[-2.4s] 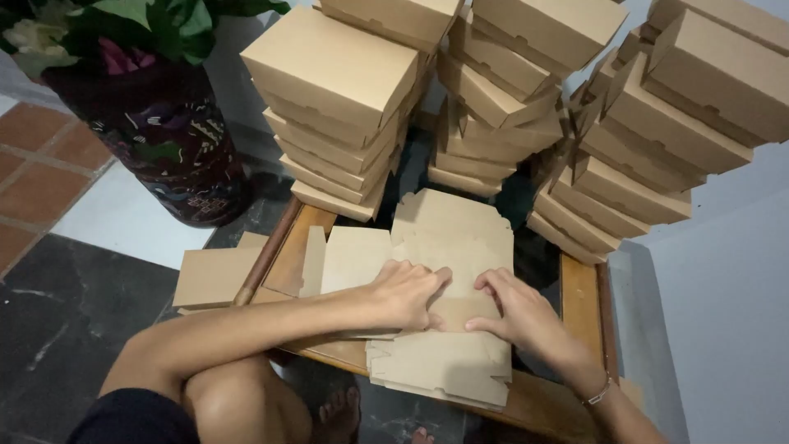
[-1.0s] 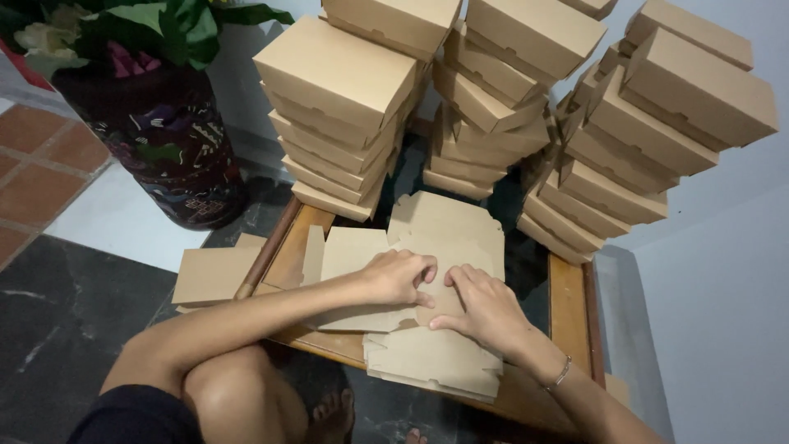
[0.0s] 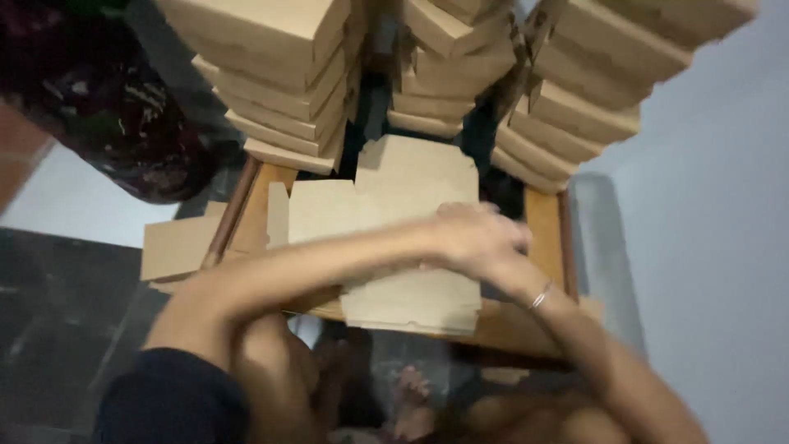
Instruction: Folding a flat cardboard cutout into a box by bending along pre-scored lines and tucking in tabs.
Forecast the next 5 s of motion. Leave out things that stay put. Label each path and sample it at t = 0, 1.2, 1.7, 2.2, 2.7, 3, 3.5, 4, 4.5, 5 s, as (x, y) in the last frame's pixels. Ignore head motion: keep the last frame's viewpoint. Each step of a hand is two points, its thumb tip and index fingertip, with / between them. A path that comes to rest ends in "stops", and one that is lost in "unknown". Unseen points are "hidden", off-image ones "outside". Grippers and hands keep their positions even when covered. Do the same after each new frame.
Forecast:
flat cardboard box cutout: (376, 232) (369, 256) (368, 253) (359, 255) (342, 265) (339, 265) (338, 263) (340, 262) (349, 245) (349, 242)
left hand: (473, 232)/(465, 231) (418, 280)/(426, 258) (423, 292)/(436, 258) (412, 282)/(397, 280) (418, 294)/(420, 273) (417, 280)/(415, 269) (411, 279)/(421, 253) (410, 281)/(426, 251) (433, 291)/(444, 232) (438, 265)/(449, 227)
right hand: (408, 290)/(430, 248) (424, 290)/(441, 281) (450, 307)/(460, 275) (460, 329)/(459, 275) (437, 293)/(440, 283) (438, 292)/(441, 285) (435, 284)/(438, 288) (429, 277)/(438, 281) (425, 280)/(448, 258) (425, 281)/(450, 256)

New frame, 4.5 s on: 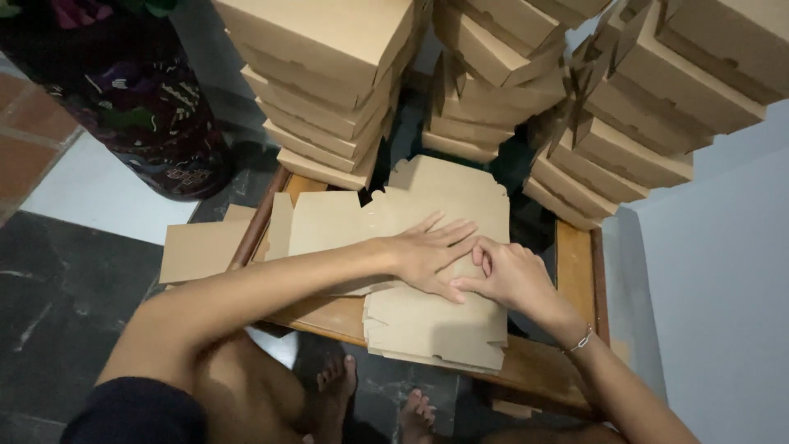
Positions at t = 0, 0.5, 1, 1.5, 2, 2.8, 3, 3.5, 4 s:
left hand: (466, 303)/(481, 241) (473, 276)/(487, 237) (471, 272)/(489, 235) (470, 269)/(479, 243) (467, 268)/(482, 238) (468, 270)/(486, 239) (469, 270)/(486, 240) (447, 243)/(472, 242) (448, 201)/(460, 203)
right hand: (457, 288)/(482, 269) (457, 290)/(485, 267) (467, 291)/(492, 262) (448, 288)/(476, 263) (447, 289)/(483, 266) (476, 293)/(505, 280) (471, 292)/(497, 280) (441, 288)/(474, 264) (404, 293)/(413, 251)

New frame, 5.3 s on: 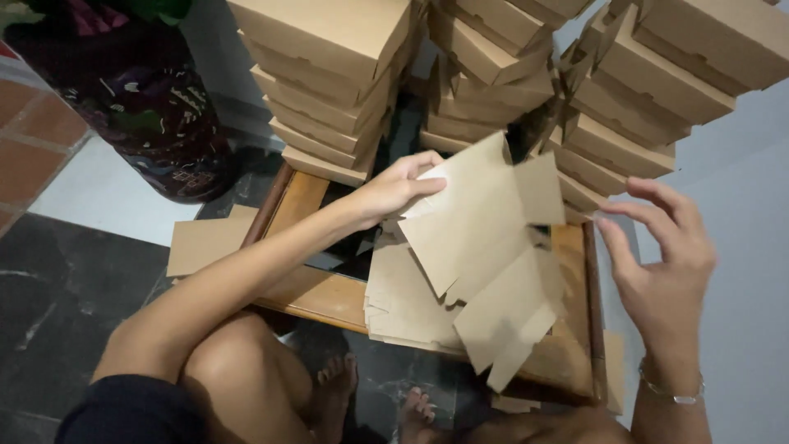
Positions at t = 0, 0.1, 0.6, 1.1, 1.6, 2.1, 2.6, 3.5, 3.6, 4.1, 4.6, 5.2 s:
flat cardboard box cutout: (491, 247) (491, 239) (495, 264) (489, 267) (487, 265) (484, 264) (486, 266) (490, 266) (495, 266) (495, 272) stops
left hand: (446, 182)/(444, 181) (436, 175)/(439, 159) (446, 250)/(459, 244) (395, 285)/(398, 261) (394, 276)/(387, 274) (397, 266)/(398, 269) (397, 268)/(395, 259) (401, 264)/(408, 258) (403, 267)/(411, 257) (402, 268)/(415, 254) (396, 268)/(409, 257) (403, 263)/(408, 257)
right hand: (599, 216)/(602, 212) (586, 228)/(593, 215) (454, 299)/(445, 259) (408, 308)/(419, 273) (404, 286)/(413, 259) (395, 272)/(401, 265) (405, 261)/(405, 263) (412, 263)/(415, 267) (411, 264)/(416, 270) (405, 263)/(414, 267) (410, 268)/(416, 264) (410, 305)/(404, 272)

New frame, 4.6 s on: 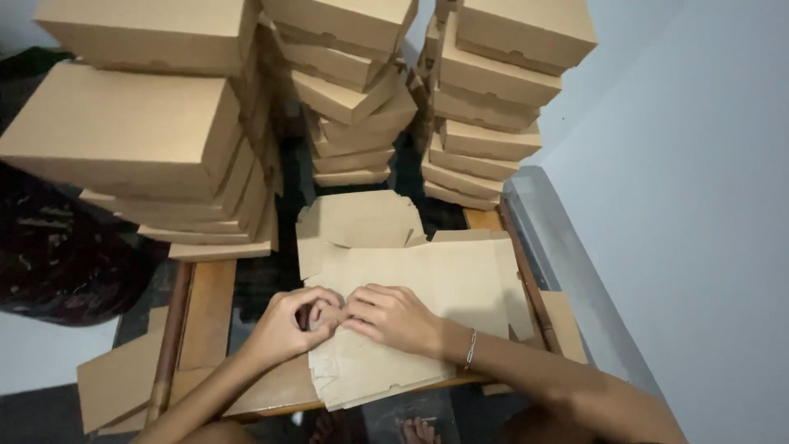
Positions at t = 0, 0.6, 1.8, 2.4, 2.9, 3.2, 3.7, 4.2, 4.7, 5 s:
left hand: (332, 324)/(341, 310) (335, 320)/(339, 312) (328, 310)/(339, 298) (314, 307)/(336, 286) (330, 328)/(335, 287) (322, 316)/(335, 282) (319, 308)/(329, 280) (314, 309)/(328, 285) (323, 313)/(327, 287) (336, 334)/(336, 300)
right hand: (343, 323)/(348, 316) (355, 361)/(339, 329) (345, 346)/(337, 342) (334, 326)/(342, 318) (342, 329)/(349, 302) (328, 331)/(345, 300) (317, 335)/(338, 295) (336, 331)/(360, 294) (319, 331)/(344, 295) (342, 331)/(356, 309)

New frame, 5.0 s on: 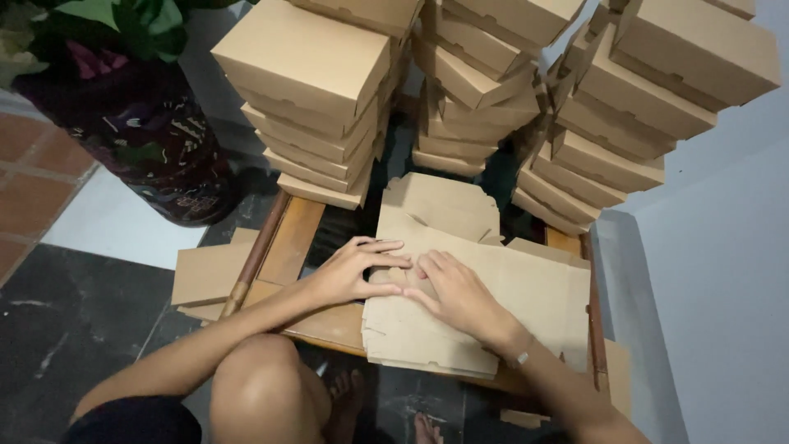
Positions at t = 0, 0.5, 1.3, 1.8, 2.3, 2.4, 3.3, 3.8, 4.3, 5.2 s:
left hand: (401, 295)/(408, 266) (414, 287)/(400, 288) (415, 321)/(415, 326) (417, 317)/(412, 320) (425, 302)/(423, 292) (423, 303)/(426, 287) (420, 300)/(419, 276) (423, 289)/(413, 270) stops
right hand: (406, 296)/(423, 280) (442, 340)/(442, 296) (447, 329)/(445, 319) (441, 317)/(449, 324) (434, 312)/(438, 295) (432, 313)/(439, 288) (427, 313)/(436, 270) (402, 306)/(416, 267) (436, 315)/(450, 275) (428, 315)/(446, 272)

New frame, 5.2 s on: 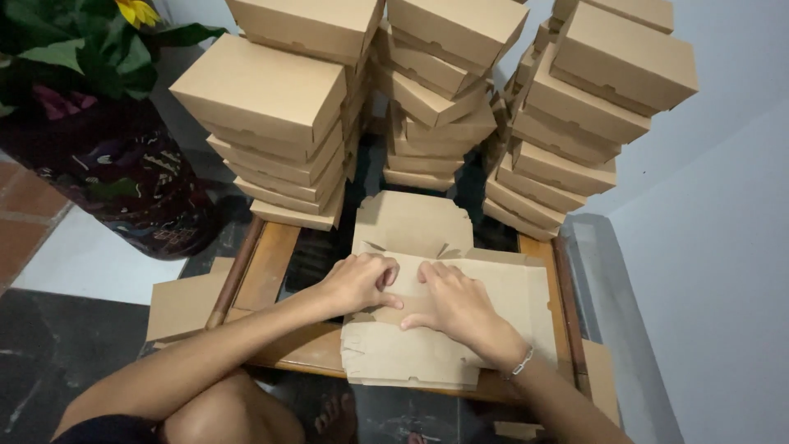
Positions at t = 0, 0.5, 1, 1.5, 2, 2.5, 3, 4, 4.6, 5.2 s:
flat cardboard box cutout: (451, 303) (450, 303) (450, 301) (451, 301) (442, 294) (416, 289) (407, 288) (407, 289) stops
left hand: (397, 307)/(386, 288) (399, 307)/(386, 289) (419, 330)/(421, 294) (421, 325)/(430, 311) (423, 305)/(424, 303) (414, 344)/(405, 314) (408, 341)/(393, 331) (403, 357)/(395, 323) (400, 352)/(395, 323) (394, 352)/(386, 325)
right hand: (405, 330)/(421, 285) (425, 328)/(440, 290) (416, 335)/(436, 297) (418, 364)/(435, 287) (437, 363)/(445, 308) (417, 344)/(419, 325) (412, 359)/(415, 324) (402, 345)/(405, 328) (404, 338)/(398, 330) (394, 339)/(388, 326)

